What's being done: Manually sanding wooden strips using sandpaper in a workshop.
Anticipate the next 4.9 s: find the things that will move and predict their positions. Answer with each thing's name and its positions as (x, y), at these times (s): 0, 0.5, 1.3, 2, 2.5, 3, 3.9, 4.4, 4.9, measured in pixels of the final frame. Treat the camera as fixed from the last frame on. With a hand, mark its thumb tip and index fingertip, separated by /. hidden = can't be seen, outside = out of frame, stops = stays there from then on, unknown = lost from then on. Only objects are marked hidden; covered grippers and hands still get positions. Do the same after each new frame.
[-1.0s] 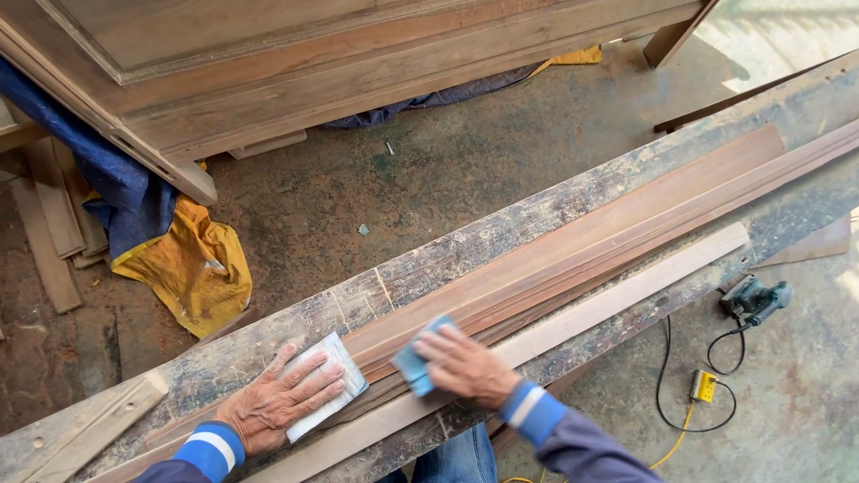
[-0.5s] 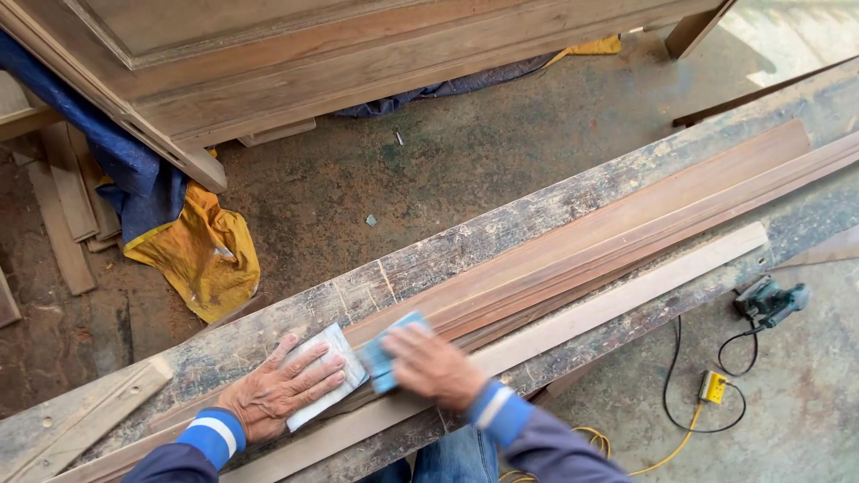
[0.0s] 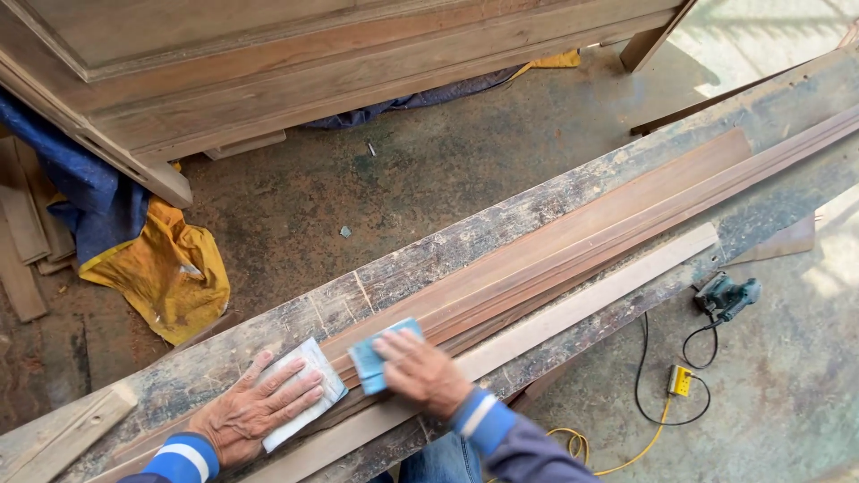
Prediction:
blue folded sandpaper: (385, 356) (555, 261) (314, 404) (436, 358) (432, 345) (450, 340) (493, 317) (371, 388) (302, 421)
white folded sandpaper: (303, 392) (236, 427) (230, 429) (230, 430) (229, 430) (228, 431) (225, 429) (176, 431) (164, 435)
left hand: (285, 414)/(323, 388) (214, 455)/(264, 419) (206, 462)/(253, 423) (209, 459)/(253, 422) (208, 460)/(251, 423) (209, 460)/(252, 424) (204, 455)/(250, 420) (175, 470)/(204, 430) (163, 477)/(157, 417)
right hand: (405, 354)/(404, 349) (545, 285)/(535, 276) (338, 403)/(329, 402) (441, 373)/(432, 369) (434, 362)/(423, 359) (449, 357)/(437, 353) (473, 340)/(473, 321) (382, 405)/(372, 398) (320, 436)/(309, 430)

